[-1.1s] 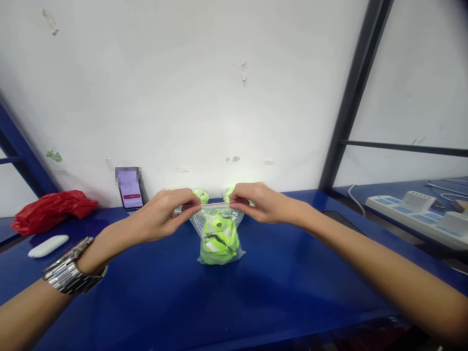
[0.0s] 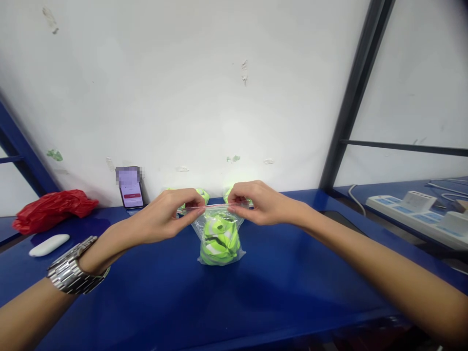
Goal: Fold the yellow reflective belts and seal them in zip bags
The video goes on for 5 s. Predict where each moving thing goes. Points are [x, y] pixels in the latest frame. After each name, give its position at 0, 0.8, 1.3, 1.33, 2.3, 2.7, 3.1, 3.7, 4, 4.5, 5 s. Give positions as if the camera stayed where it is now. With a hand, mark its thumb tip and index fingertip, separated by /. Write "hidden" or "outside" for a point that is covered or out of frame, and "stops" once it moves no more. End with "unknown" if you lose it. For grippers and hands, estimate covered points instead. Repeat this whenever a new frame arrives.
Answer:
zip bag packed with a yellow reflective belt: [219, 238] [218, 239] [217, 240] [217, 241] [218, 240] [220, 252] [228, 252] [226, 203] [219, 196] stops
yellow reflective belt with black buckle: [230, 193] [230, 193] [230, 193] [230, 193] [230, 193] [230, 193] [238, 196] [251, 195] [249, 198] [237, 209] [233, 210]
clear zip bag: hidden hidden hidden hidden [233, 196] [233, 196] [238, 197] [252, 196] [252, 200] [238, 213] [233, 214]
left hand: [202, 211]/[200, 215] [205, 213]/[206, 217] [212, 214]/[208, 220] [211, 213]/[207, 220] [198, 207]/[189, 218] [222, 256]/[223, 229] [224, 274]/[230, 267] [228, 208]/[232, 210] [218, 200]/[224, 200] [228, 232]/[227, 235] [233, 233]/[232, 237]
right hand: [232, 209]/[235, 211] [227, 212]/[229, 214] [222, 213]/[228, 217] [222, 212]/[227, 217] [248, 211]/[250, 212] [231, 214]/[230, 215] [250, 204]/[244, 201] [265, 195]/[264, 195] [259, 200]/[260, 205] [232, 226]/[239, 231] [234, 227]/[234, 236]

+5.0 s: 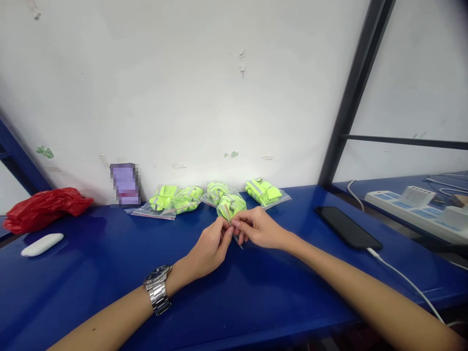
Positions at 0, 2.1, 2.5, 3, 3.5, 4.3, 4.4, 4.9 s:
yellow reflective belt with black buckle: [231, 207] [242, 219] [236, 222] [212, 236] [191, 238] [194, 230] [194, 229] [216, 185]
clear zip bag: [232, 212] [243, 221] [238, 224] [250, 205] [244, 199] stops
left hand: [231, 231]/[231, 235] [222, 224]/[223, 223] [227, 226]/[231, 221] [198, 235]/[202, 230] [167, 226]/[169, 223] [182, 238]/[180, 228] [180, 211]/[173, 205] [134, 147]/[131, 165]
right hand: [232, 224]/[232, 234] [265, 184]/[263, 202] [264, 186]/[261, 208] [267, 166]/[267, 188] [229, 176]/[236, 167] [214, 258]/[200, 220] [201, 257]/[202, 220] [271, 156]/[266, 151]

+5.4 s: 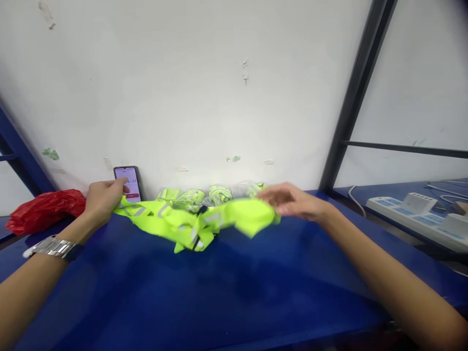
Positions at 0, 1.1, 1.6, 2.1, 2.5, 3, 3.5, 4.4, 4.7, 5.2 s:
yellow reflective belt with black buckle: [197, 222] [211, 230] [243, 197] [208, 183] [206, 216] [205, 216] [206, 216] [210, 217] stops
right hand: [276, 206]/[259, 199] [232, 222]/[228, 201] [225, 103]/[230, 112] [242, 205]/[238, 193] [226, 270]/[225, 241] [228, 264]/[221, 240] [227, 261]/[220, 245] [235, 248]/[227, 224] [241, 236]/[240, 210] [236, 248]/[229, 220]

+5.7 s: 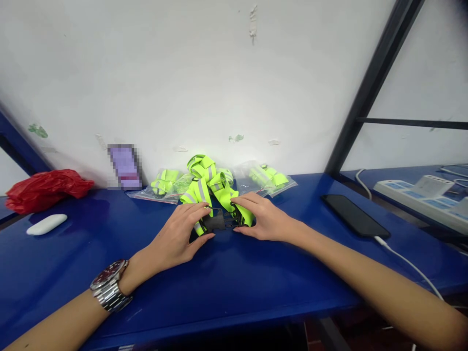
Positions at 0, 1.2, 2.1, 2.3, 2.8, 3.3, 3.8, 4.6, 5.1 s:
yellow reflective belt with black buckle: [211, 193] [212, 188] [210, 187] [211, 186] [215, 189] [215, 189] [218, 196] [213, 203] [213, 204]
left hand: [207, 234]/[211, 211] [221, 222]/[226, 216] [212, 189]/[209, 187] [208, 189]/[207, 181] [209, 198]/[214, 190] [206, 194]/[205, 193] [222, 215]/[225, 214] [229, 222]/[222, 225] [215, 240]/[221, 242]
right hand: [236, 230]/[228, 203] [231, 215]/[232, 197] [209, 268]/[196, 259] [216, 234]/[205, 218] [236, 198]/[235, 193] [236, 200]/[233, 199] [245, 205]/[238, 196] [214, 265]/[224, 235] [225, 262]/[233, 244]

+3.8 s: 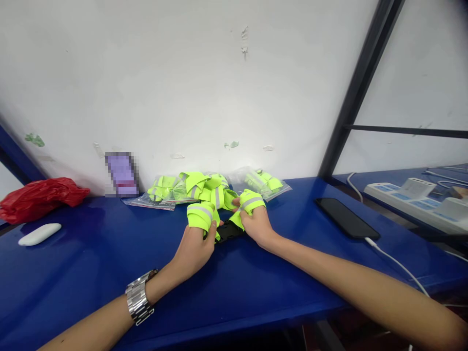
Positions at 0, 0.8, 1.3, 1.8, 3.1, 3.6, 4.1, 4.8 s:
yellow reflective belt with black buckle: [214, 203] [209, 210] [209, 210] [209, 202] [222, 210] [221, 213] [222, 211] [216, 209]
left hand: [218, 222]/[221, 220] [225, 228]/[218, 231] [212, 247]/[218, 248] [211, 249]/[227, 244] [219, 223]/[221, 220] [218, 226]/[220, 220] [224, 254]/[225, 229] [215, 247]/[220, 227]
right hand: [241, 211]/[234, 202] [211, 271]/[220, 241] [221, 268]/[229, 250] [213, 246]/[209, 230] [230, 227]/[229, 232] [229, 228]/[234, 232] [228, 225]/[231, 230] [227, 238]/[221, 228]

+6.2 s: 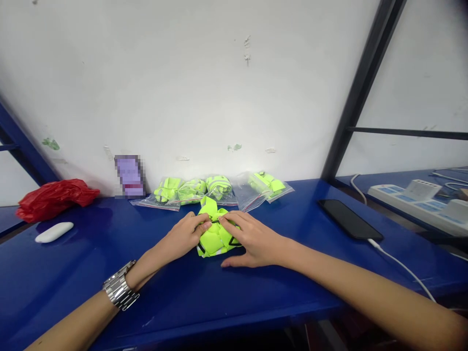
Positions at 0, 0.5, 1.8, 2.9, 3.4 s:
yellow reflective belt with black buckle: [217, 231] [220, 223] [226, 237] [229, 225] [223, 221]
left hand: [210, 222]/[210, 226] [226, 259]/[225, 227] [219, 222]/[216, 233] [220, 236]/[226, 222] [225, 224]/[222, 218]
right hand: [223, 265]/[217, 225] [225, 242]/[228, 232] [229, 230]/[239, 236] [234, 205]/[243, 223] [224, 225]/[227, 197]

